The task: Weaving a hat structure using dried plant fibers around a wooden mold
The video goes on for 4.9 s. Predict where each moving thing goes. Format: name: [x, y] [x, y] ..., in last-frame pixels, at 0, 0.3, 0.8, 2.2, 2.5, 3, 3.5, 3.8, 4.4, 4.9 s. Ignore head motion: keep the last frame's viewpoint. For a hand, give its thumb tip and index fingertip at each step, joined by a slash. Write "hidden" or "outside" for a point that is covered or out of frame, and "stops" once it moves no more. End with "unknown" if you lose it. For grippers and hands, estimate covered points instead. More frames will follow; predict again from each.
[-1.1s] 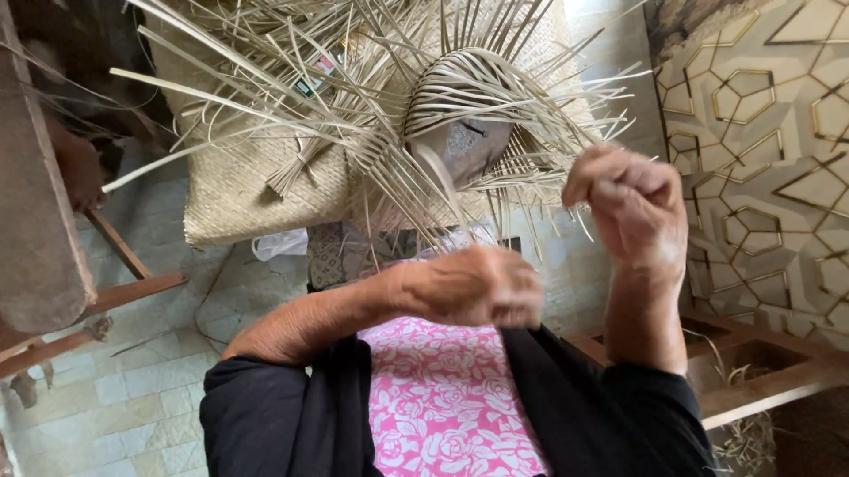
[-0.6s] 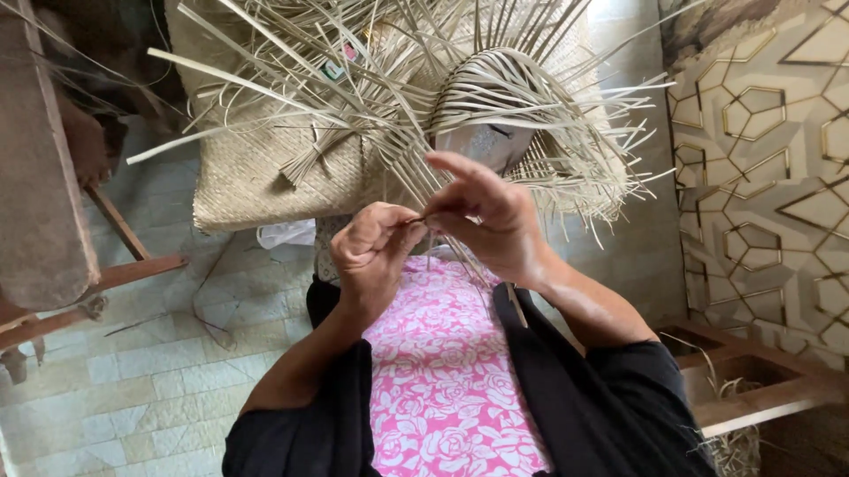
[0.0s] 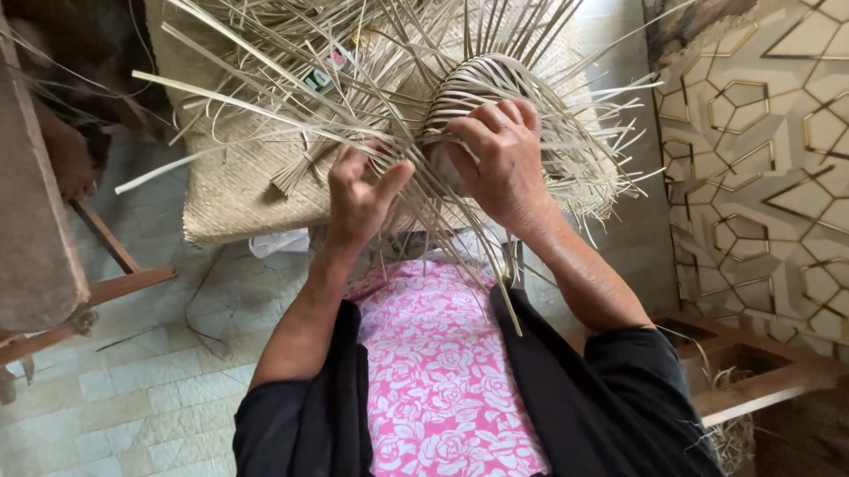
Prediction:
thin dried fiber strand: hidden hidden hidden hidden hidden [368, 26] [289, 55] [214, 181] [323, 197] [415, 241]
left hand: [401, 169]/[384, 164] [417, 132]/[401, 132] [433, 143]/[405, 138] [364, 177]/[369, 170] [319, 112]/[322, 100] [386, 15]/[377, 25] [285, 43]/[273, 31] [275, 181]/[273, 176] [331, 149]/[336, 143] [335, 250]/[325, 255]
right hand: [442, 143]/[448, 132] [443, 154]/[452, 175] [412, 197]/[432, 180] [394, 214]/[385, 213] [401, 206]/[395, 206] [403, 204]/[397, 203] [407, 233]/[389, 229] [357, 226]/[342, 200] [325, 183]/[327, 190] [502, 218]/[494, 220]

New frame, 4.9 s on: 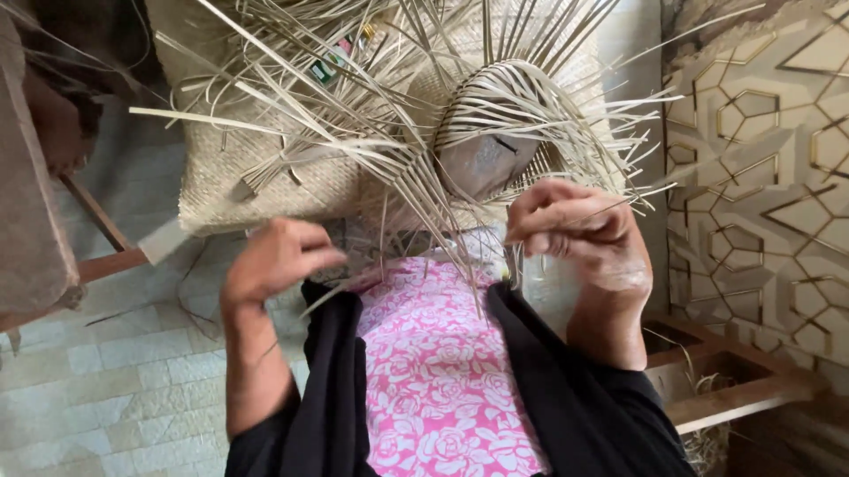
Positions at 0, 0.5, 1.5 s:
thin dried fiber strand: [424, 252] [447, 218] [524, 247]
left hand: [339, 251]/[328, 255] [447, 230]/[447, 217] [332, 201]/[337, 201]
right hand: [519, 243]/[510, 244] [449, 208]/[447, 202] [619, 275]/[641, 269]

